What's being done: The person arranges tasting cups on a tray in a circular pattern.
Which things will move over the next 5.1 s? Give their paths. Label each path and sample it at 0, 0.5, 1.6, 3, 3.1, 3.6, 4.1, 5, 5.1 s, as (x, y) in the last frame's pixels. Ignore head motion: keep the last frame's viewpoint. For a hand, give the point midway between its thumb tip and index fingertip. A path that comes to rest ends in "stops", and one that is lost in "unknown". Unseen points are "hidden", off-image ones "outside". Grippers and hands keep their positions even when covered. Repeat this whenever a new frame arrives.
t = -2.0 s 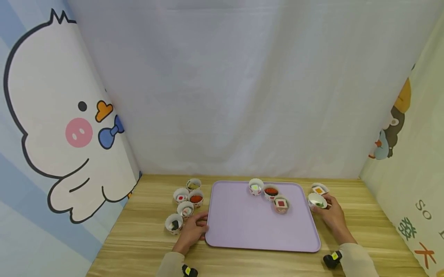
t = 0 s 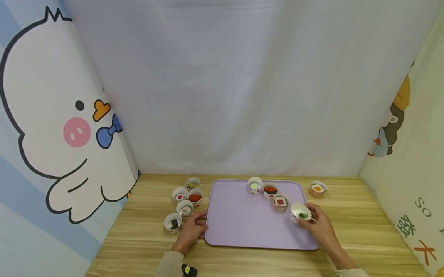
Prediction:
white cup with green-topped sushi: (300, 213) (293, 216) (285, 217) stops
right hand: (293, 208) (286, 212) (279, 212) (290, 202) (292, 200) (302, 193) (310, 189) (317, 185) (316, 185)

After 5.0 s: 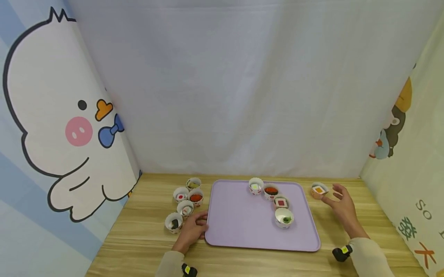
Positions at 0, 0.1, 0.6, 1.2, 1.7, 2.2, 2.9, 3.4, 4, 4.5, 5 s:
cup with orange-centered square sushi: (319, 190) (319, 190) (319, 190) (319, 190) (319, 190) (320, 191) (325, 195) (324, 200) (319, 208) (312, 217) (304, 228)
right hand: (318, 186) (318, 187) (314, 185) (312, 187) (310, 187) (310, 187) (316, 190) (315, 195) (309, 202) (303, 211) (294, 220)

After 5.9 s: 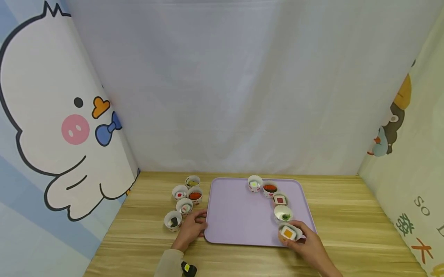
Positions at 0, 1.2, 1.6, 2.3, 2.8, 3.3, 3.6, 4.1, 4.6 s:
cup with orange-centered square sushi: (288, 233) (281, 238) (279, 237) (276, 231) stops
right hand: (279, 226) (272, 230) (273, 231) (274, 227) (281, 226) (293, 219) (300, 216) (306, 214) (307, 214)

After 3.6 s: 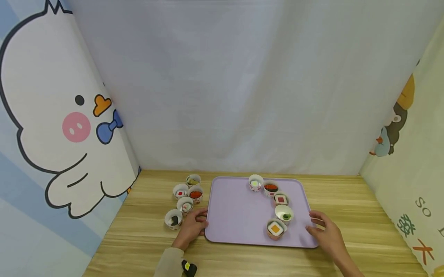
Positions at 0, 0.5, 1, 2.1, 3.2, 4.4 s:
left hand: (207, 212) (207, 211) (207, 212) (207, 212) (206, 213) (192, 210)

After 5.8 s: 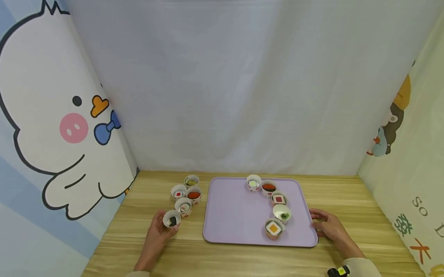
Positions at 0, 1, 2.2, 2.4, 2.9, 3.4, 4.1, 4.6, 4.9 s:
white cup with seaweed rice ball: (172, 220) (171, 222) (210, 219) (219, 220) (236, 226) (248, 229) (255, 230) stops
left hand: (171, 213) (172, 215) (210, 213) (219, 214) (235, 219) (247, 223) (252, 224) (252, 224) (248, 222)

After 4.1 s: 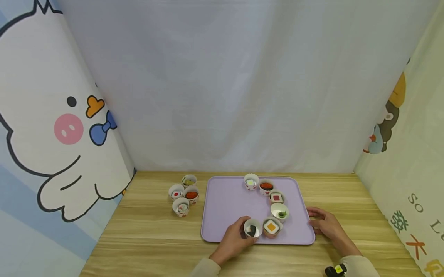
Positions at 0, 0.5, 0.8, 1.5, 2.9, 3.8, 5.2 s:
left hand: (250, 223) (250, 223) (246, 221) (228, 210) (178, 200) (174, 202) (182, 202)

